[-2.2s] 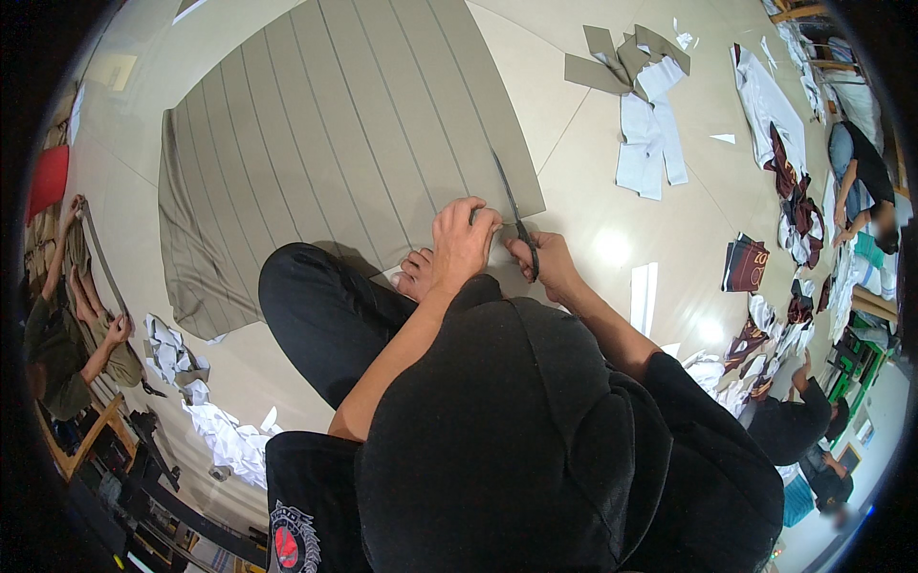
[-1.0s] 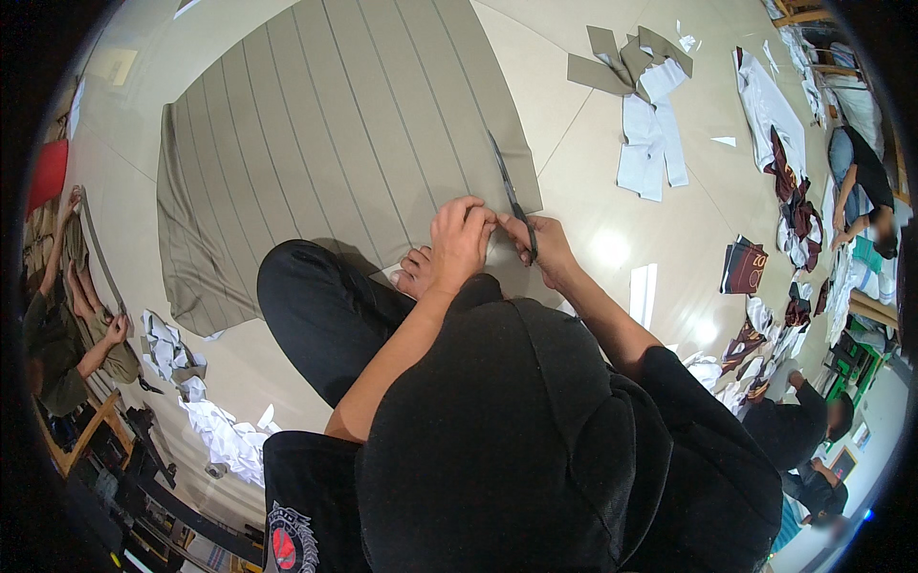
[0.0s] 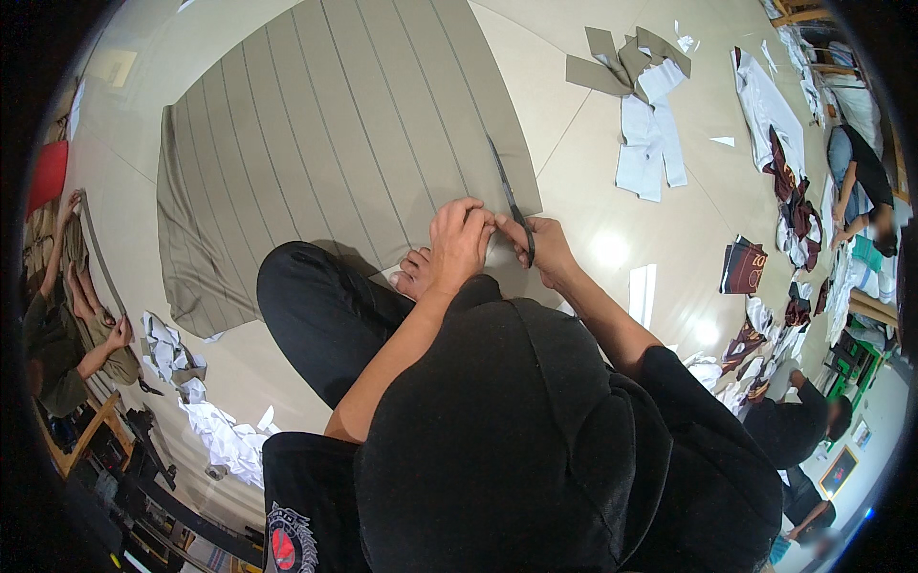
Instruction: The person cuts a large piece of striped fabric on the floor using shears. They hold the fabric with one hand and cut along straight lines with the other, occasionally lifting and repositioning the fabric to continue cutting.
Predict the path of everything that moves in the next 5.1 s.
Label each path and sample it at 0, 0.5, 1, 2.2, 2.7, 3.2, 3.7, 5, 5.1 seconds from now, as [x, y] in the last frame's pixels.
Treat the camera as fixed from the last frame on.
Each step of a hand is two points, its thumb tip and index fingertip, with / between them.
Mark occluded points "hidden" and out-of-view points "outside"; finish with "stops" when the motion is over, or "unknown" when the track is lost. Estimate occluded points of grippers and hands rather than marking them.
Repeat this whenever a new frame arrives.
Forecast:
black metal shears: [514, 205] [509, 189] [508, 186] [501, 168] [501, 167] [501, 169] [498, 156] [490, 139] [489, 136]
right hand: [500, 217]/[514, 242] [498, 203]/[508, 229] [496, 200]/[509, 225] [493, 183]/[507, 209] [491, 182]/[507, 206] [488, 184]/[508, 209] [489, 171]/[510, 198] [480, 154]/[495, 176] [480, 151]/[495, 172]

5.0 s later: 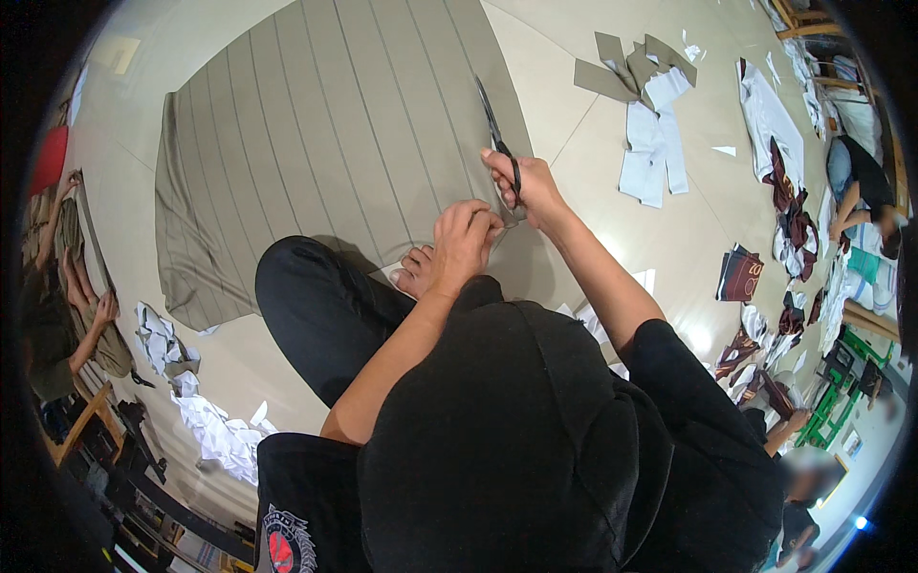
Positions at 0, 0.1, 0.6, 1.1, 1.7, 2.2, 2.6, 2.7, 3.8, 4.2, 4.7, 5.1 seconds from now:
black metal shears: [496, 139] [495, 136] [494, 132] [495, 133] [491, 118] [489, 117] [489, 120] [489, 120] [483, 102] [483, 102] [481, 95] [478, 84]
right hand: [485, 154]/[500, 176] [486, 150]/[500, 173] [482, 148]/[498, 169] [480, 148]/[496, 170] [480, 133]/[494, 154] [475, 130]/[491, 151] [474, 135]/[489, 152] [474, 135]/[489, 152] [470, 116]/[486, 134] [468, 117]/[484, 135] [468, 110]/[483, 128] [464, 99]/[479, 117]

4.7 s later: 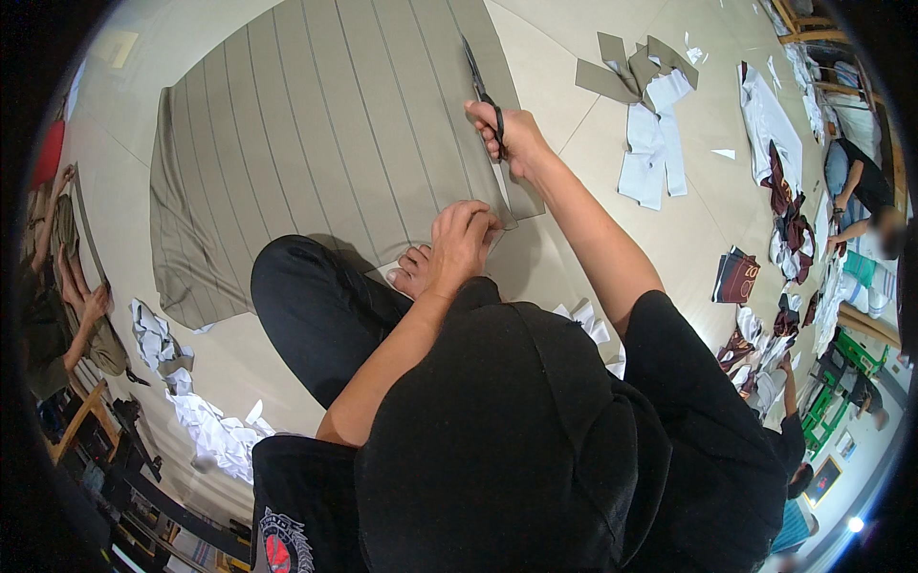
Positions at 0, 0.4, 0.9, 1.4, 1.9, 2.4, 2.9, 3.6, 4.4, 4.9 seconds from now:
black metal shears: [482, 93] [479, 83] [479, 83] [479, 79] [475, 70] [475, 72] [472, 58] [471, 59] [466, 41] [465, 41]
right hand: [468, 109]/[483, 127] [465, 97]/[479, 115] [464, 98]/[480, 116] [463, 94]/[478, 112] [461, 84]/[476, 103] [458, 90]/[474, 102] [456, 69]/[472, 88] [453, 72]/[470, 87] [449, 52]/[466, 70] [447, 52]/[464, 67]

